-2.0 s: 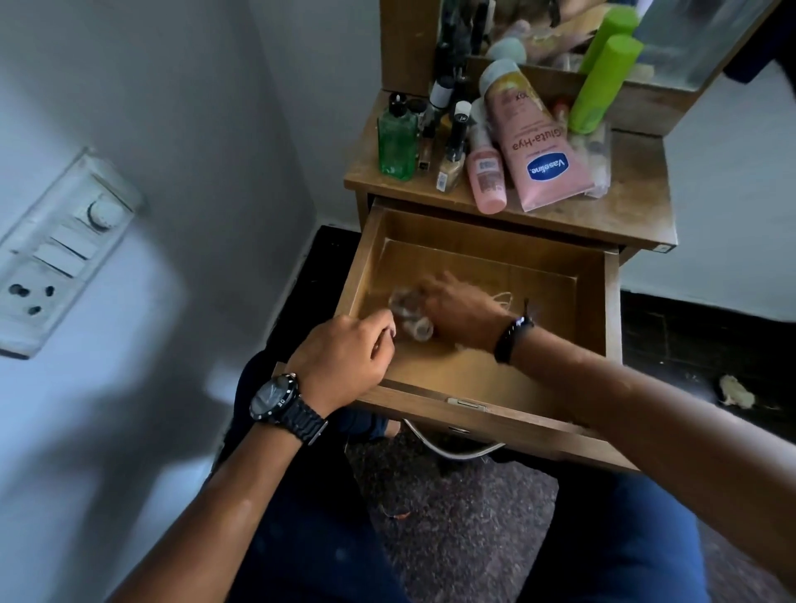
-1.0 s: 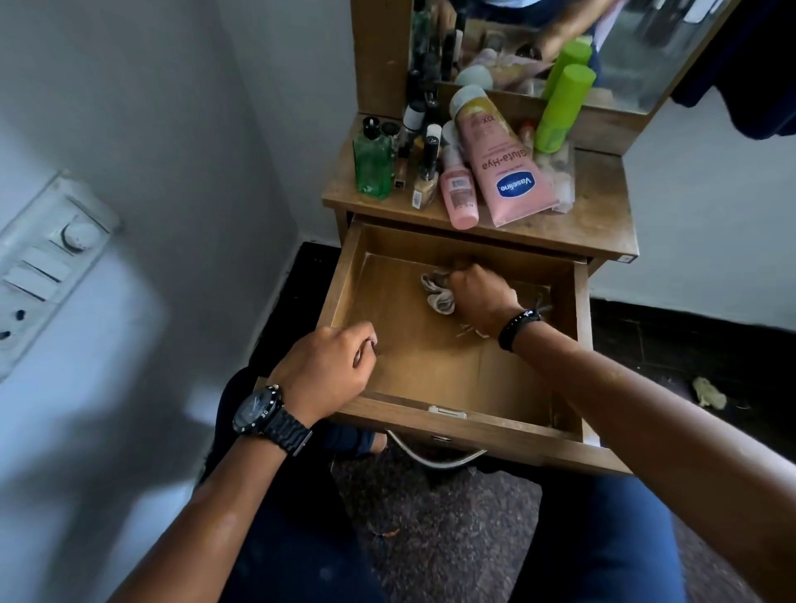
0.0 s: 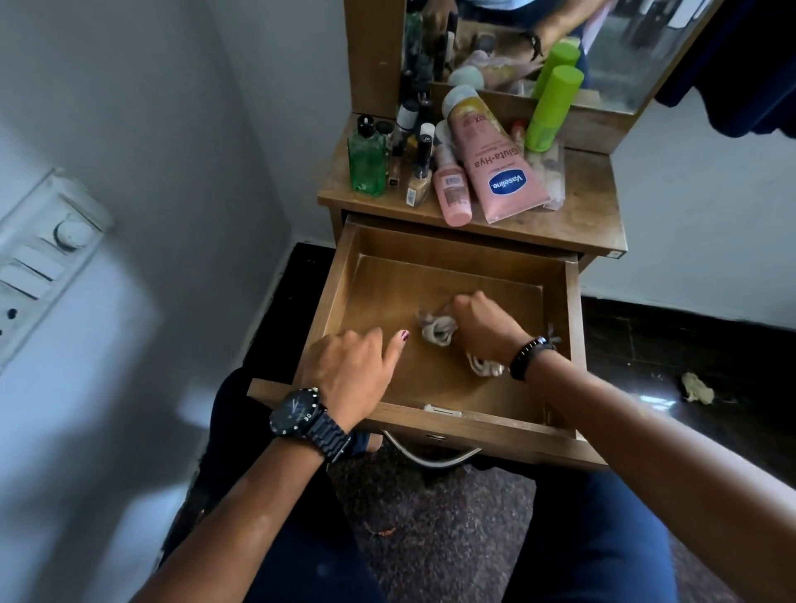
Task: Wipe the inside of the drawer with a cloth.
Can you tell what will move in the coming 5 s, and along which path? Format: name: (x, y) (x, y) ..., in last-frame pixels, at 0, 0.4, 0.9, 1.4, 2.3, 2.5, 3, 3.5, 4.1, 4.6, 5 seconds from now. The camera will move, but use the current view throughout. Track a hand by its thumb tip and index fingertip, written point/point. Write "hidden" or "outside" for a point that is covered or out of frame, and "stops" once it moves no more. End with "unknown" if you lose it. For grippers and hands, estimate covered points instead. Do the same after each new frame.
checked cloth: (450, 337) (453, 328) (472, 397) (489, 304) (517, 368) (498, 406) (524, 351) (522, 352) (520, 342) (539, 409) (530, 401)
left hand: (407, 323)/(378, 349) (396, 329)/(374, 357) (398, 330)/(383, 358) (409, 337)/(390, 355) (415, 340)/(403, 349) (417, 341)/(403, 348) (415, 343)/(402, 350) (415, 345)/(403, 350) (407, 348)/(397, 357) (403, 346)/(397, 354) (382, 341)/(388, 340)
right hand: (455, 319)/(447, 315) (461, 309)/(453, 304) (472, 387)/(457, 381) (499, 283)/(492, 285) (507, 340)/(488, 331) (500, 376)/(465, 371) (517, 315)/(514, 302) (520, 310)/(514, 305) (510, 313)/(512, 296) (530, 389)/(515, 382) (517, 389)/(512, 392)

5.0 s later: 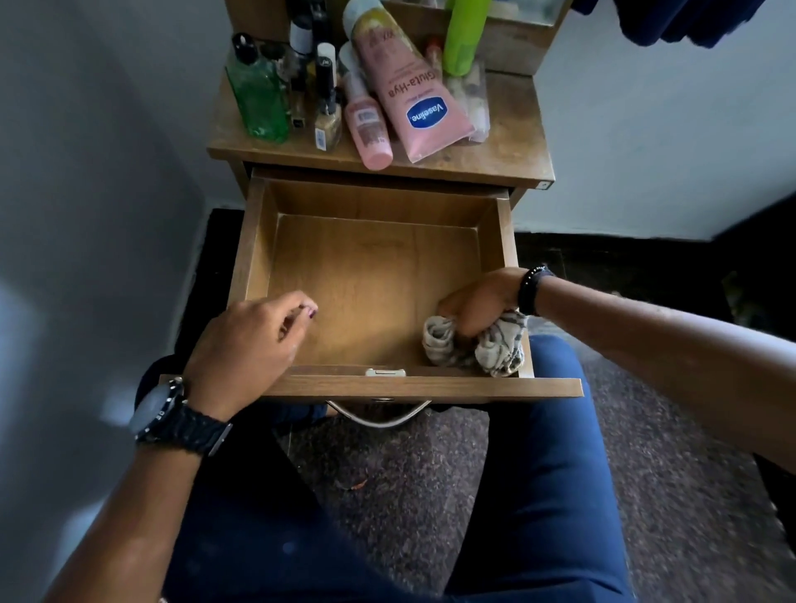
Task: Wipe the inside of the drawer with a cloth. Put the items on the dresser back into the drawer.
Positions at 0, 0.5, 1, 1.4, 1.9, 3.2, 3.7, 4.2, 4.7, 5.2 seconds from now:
checked cloth: (475, 344) (354, 342) (306, 350) (302, 338) (295, 334) (296, 350) (313, 321) (384, 270) (430, 297) (504, 289)
left hand: (312, 308)/(319, 306) (219, 287)/(250, 270) (202, 297)/(235, 278) (200, 297)/(231, 280) (206, 291)/(236, 278) (208, 294)/(235, 291) (210, 275)/(231, 267) (364, 255)/(335, 226) (385, 272)/(411, 264) (476, 296)/(464, 224)
right hand: (461, 335)/(457, 338) (331, 340)/(328, 336) (278, 336)/(279, 341) (283, 348)/(276, 349) (285, 327)/(276, 325) (293, 345)/(269, 341) (315, 297)/(297, 304) (371, 241)/(348, 250) (424, 259)/(435, 206) (484, 290)/(461, 241)

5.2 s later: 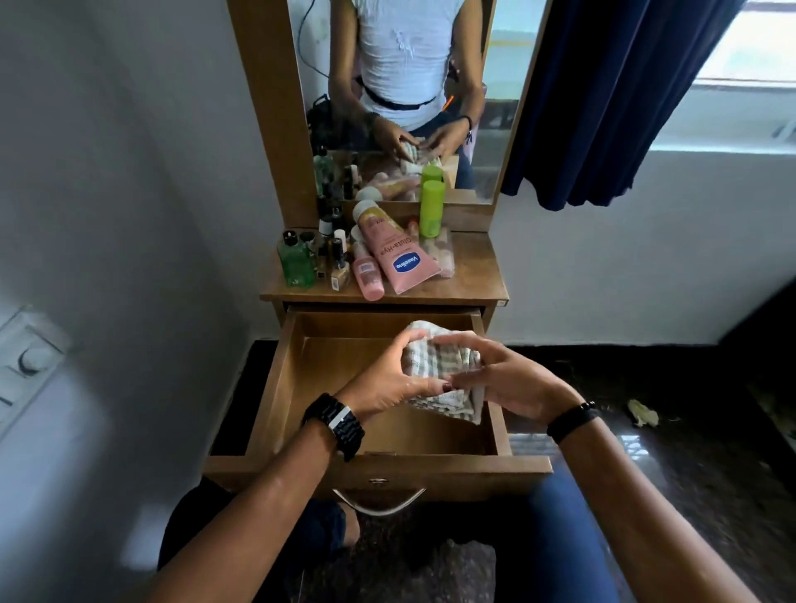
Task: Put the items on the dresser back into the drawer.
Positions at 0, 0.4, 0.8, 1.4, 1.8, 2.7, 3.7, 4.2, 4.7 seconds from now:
checked cloth: (444, 370) (504, 267) (484, 251) stops
pink Vaseline tube: (394, 247) (394, 247) (394, 247) (394, 247) (392, 248) (456, 264) (443, 394) (451, 405) (446, 405)
left hand: (443, 385)/(434, 333) (489, 284)/(484, 270) (467, 287)/(480, 274) (433, 278)/(437, 256) (392, 282)/(387, 269) (444, 279)/(442, 252) (430, 382)/(430, 378) (446, 395)/(440, 385) (403, 348)/(402, 341)
right hand: (450, 381)/(432, 346) (505, 286)/(501, 259) (501, 271)/(489, 247) (482, 249)/(484, 235) (413, 259)/(424, 252) (510, 246)/(493, 250) (446, 349)/(453, 339) (460, 364)/(447, 355) (433, 336)/(429, 343)

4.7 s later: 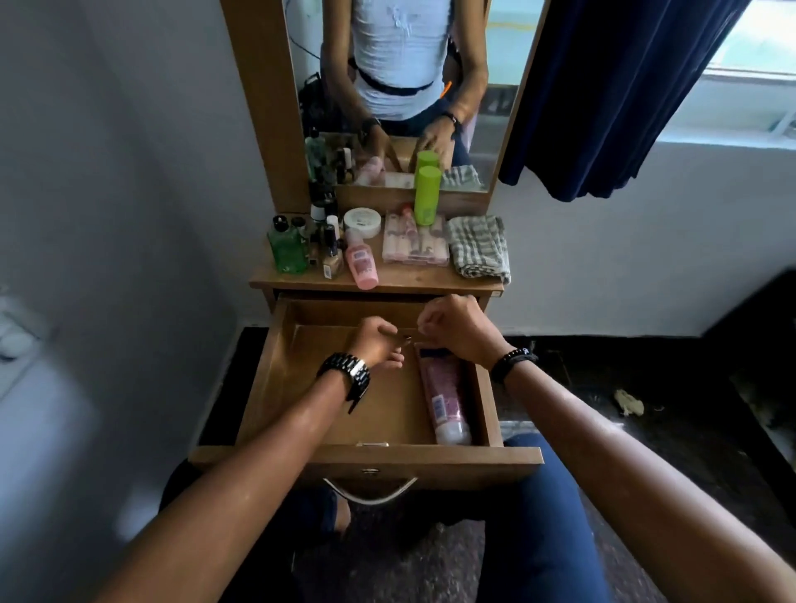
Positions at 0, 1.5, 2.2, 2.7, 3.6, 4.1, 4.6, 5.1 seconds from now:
small pink bottle: (361, 261) (394, 406) (399, 434) (392, 434) stops
green bottle with black cap: (287, 247) (287, 247) (287, 247) (287, 247) (289, 254) (300, 340) (290, 317) (285, 318)
beige foundation bottle with barcode: (331, 259) (331, 259) (331, 259) (331, 259) (336, 261) (331, 346) (315, 335) (306, 332)
left hand: (396, 338)/(395, 331) (374, 405)/(385, 392) (392, 424)/(397, 409) (337, 283)/(335, 271) (297, 260)/(283, 246) (312, 344)/(299, 328) (308, 317)/(291, 314) (283, 331)/(284, 310)
right hand: (427, 327)/(423, 333) (412, 397)/(397, 388) (411, 420)/(403, 417) (365, 309)/(366, 303) (334, 247)/(342, 256) (332, 335)/(342, 339) (322, 326)/(323, 320) (316, 323)/(311, 314)

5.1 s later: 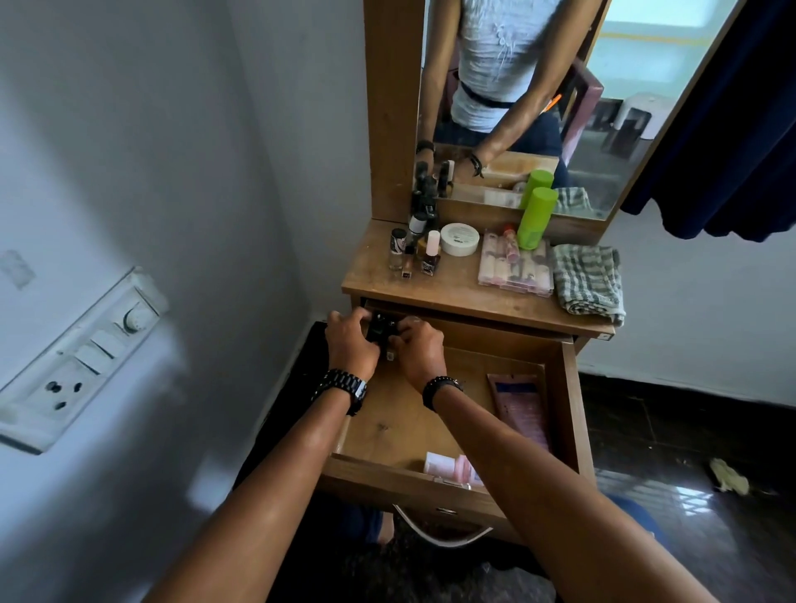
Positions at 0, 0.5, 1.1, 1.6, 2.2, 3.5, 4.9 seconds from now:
dark nail polish with white cap: (430, 254) (430, 254) (430, 249) (444, 262) (402, 358) (388, 353) (388, 353)
clear nail polish with black cap: (397, 249) (397, 249) (396, 242) (392, 255) (370, 352) stops
slim brown lip gloss tube: (408, 264) (408, 264) (408, 264) (408, 264) (408, 264) (408, 264) (381, 367)
small orange bottle with black cap: hidden hidden hidden (430, 246) (430, 246) (430, 246) (420, 332)
left hand: (366, 340)/(370, 319) (369, 342)/(356, 311) (401, 238)/(387, 218) (406, 250)/(395, 239) (383, 362)/(373, 345) (394, 288)/(402, 281) (384, 360)/(370, 372)
right hand: (399, 337)/(395, 327) (411, 343)/(406, 335) (429, 237)/(436, 249) (445, 248)/(449, 256) (404, 352)/(406, 348) (422, 303)/(417, 294) (417, 304)/(433, 310)

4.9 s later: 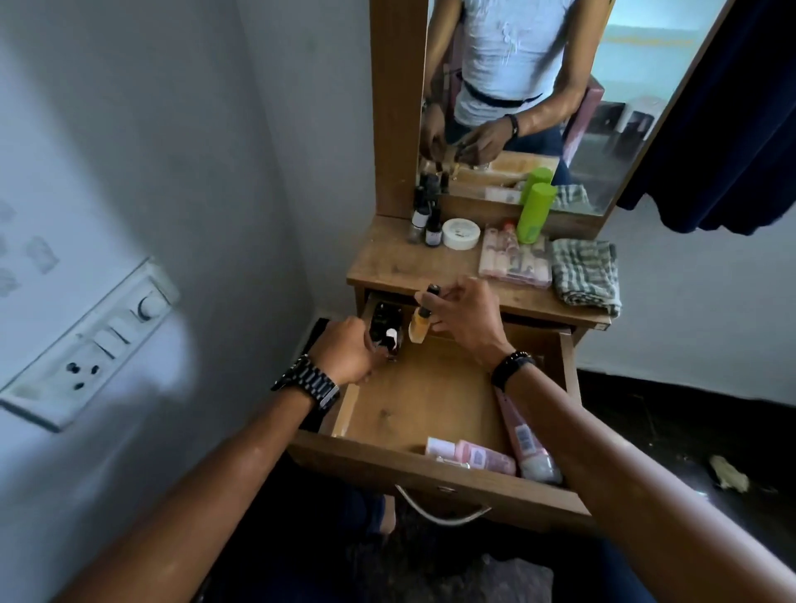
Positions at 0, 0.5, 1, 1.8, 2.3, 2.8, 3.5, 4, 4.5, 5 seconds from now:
slim brown lip gloss tube: (384, 354) hidden hidden (411, 372) (418, 351) (423, 333) (423, 333) (423, 333) (423, 333) hidden
small orange bottle with black cap: (422, 320) (398, 369) (373, 376) (372, 364) (371, 356) (371, 356) (371, 356) (371, 356) (371, 356) hidden
clear bottle with white label and black cap: (419, 220) (419, 220) (419, 220) (419, 220) (419, 220) (419, 220) (419, 220) (426, 222) (419, 253) (385, 360)
small dark dropper bottle: (433, 231) (433, 231) (433, 231) (433, 231) (433, 231) (433, 231) (433, 231) (436, 227) (444, 251) (419, 348)
left hand: (387, 348)/(374, 358) (367, 365)/(372, 368) (367, 388)/(364, 391) (410, 374)/(407, 369) (407, 389)/(395, 373) (414, 384)/(410, 376) (425, 237)/(428, 223) (426, 211)/(440, 218) (430, 247)/(421, 230) (395, 364)/(390, 333)
right hand: (420, 293)/(434, 299) (398, 353)/(402, 353) (374, 351)/(377, 351) (427, 359)/(424, 351) unknown

